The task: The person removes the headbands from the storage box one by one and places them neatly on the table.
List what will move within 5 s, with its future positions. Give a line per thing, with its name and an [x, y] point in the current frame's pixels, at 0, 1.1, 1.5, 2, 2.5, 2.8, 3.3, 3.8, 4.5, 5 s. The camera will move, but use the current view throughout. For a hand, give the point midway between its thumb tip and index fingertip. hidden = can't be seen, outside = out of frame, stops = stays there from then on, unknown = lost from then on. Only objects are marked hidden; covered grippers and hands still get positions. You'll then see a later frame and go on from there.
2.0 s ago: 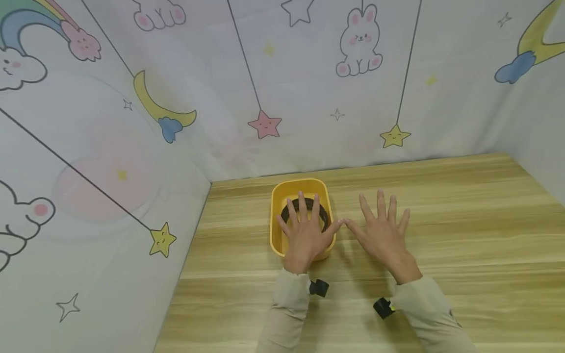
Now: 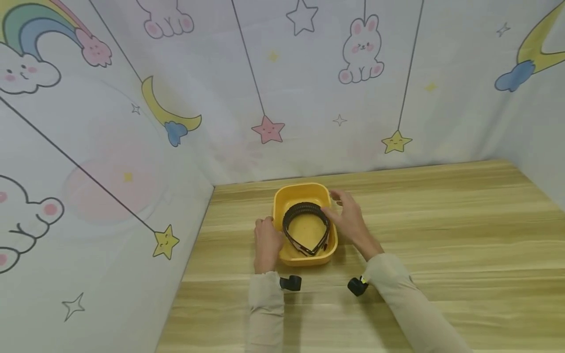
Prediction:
thin black headband: [306, 226] [306, 226] [306, 226] [306, 226] [307, 223] [308, 218] [330, 203] [341, 199] [351, 195] [354, 206]
right hand: [320, 199] [305, 204] [305, 205] [306, 204] [307, 199] [312, 193] [332, 180] [342, 177] [353, 177] [357, 186]

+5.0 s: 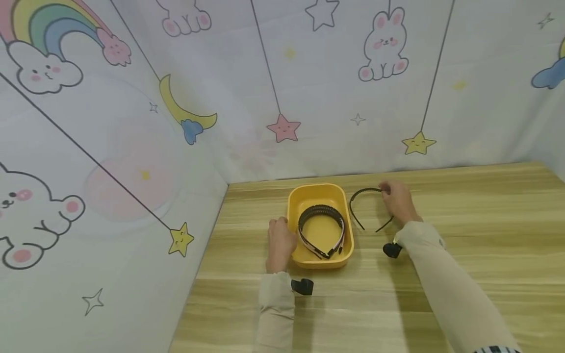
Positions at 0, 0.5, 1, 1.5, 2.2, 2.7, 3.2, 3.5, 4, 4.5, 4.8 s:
right hand: [374, 188] [372, 192] [371, 192] [371, 192] [371, 189] [359, 183] [342, 184] [330, 188] [321, 196] [316, 200] [316, 204]

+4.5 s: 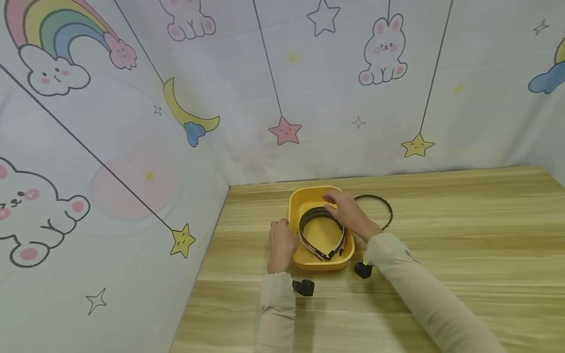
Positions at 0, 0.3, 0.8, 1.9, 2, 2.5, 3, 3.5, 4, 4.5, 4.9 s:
thin black headband: [322, 232] [322, 232] [322, 231] [325, 221] [327, 219] [339, 212] [352, 207] [368, 206] [384, 206] [402, 210] [411, 213]
right hand: [317, 202] [317, 205] [317, 206] [321, 196] [322, 194] [334, 187] [348, 183] [364, 182] [381, 183] [399, 187] [408, 190]

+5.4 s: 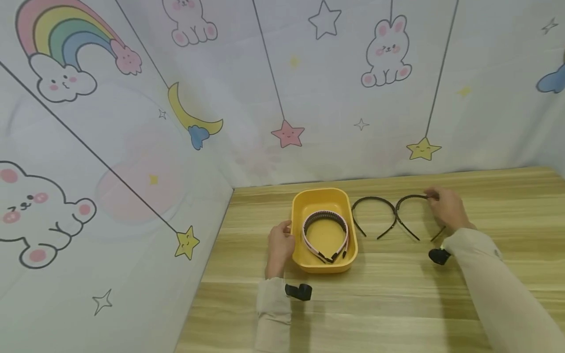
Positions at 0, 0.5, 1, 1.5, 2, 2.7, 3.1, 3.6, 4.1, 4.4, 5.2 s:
right hand: [419, 195] [423, 196] [421, 196] [417, 192] [396, 188] [356, 187] [335, 194] [321, 197] [312, 200] [311, 204] [314, 209]

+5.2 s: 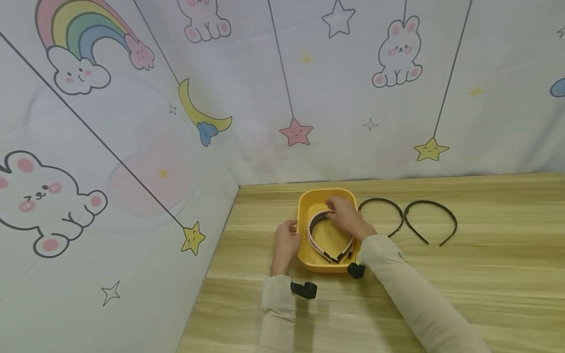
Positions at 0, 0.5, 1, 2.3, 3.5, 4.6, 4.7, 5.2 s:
pale pink headband with black tips: [331, 235] [330, 236] [329, 235] [352, 209] [404, 209] [403, 227] [402, 230] [397, 246]
right hand: [321, 208] [321, 208] [319, 206] [344, 184] [397, 184] [396, 199] [395, 202] [389, 218]

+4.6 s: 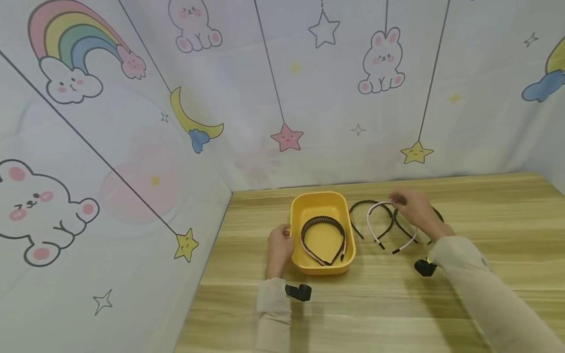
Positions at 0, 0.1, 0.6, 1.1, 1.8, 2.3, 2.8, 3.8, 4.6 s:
pale pink headband with black tips: [392, 227] [391, 229] [387, 246] [383, 263] stops
right hand: [385, 200] [384, 203] [378, 219] [374, 234] [371, 236] [370, 234] [369, 232] [334, 210] [319, 206]

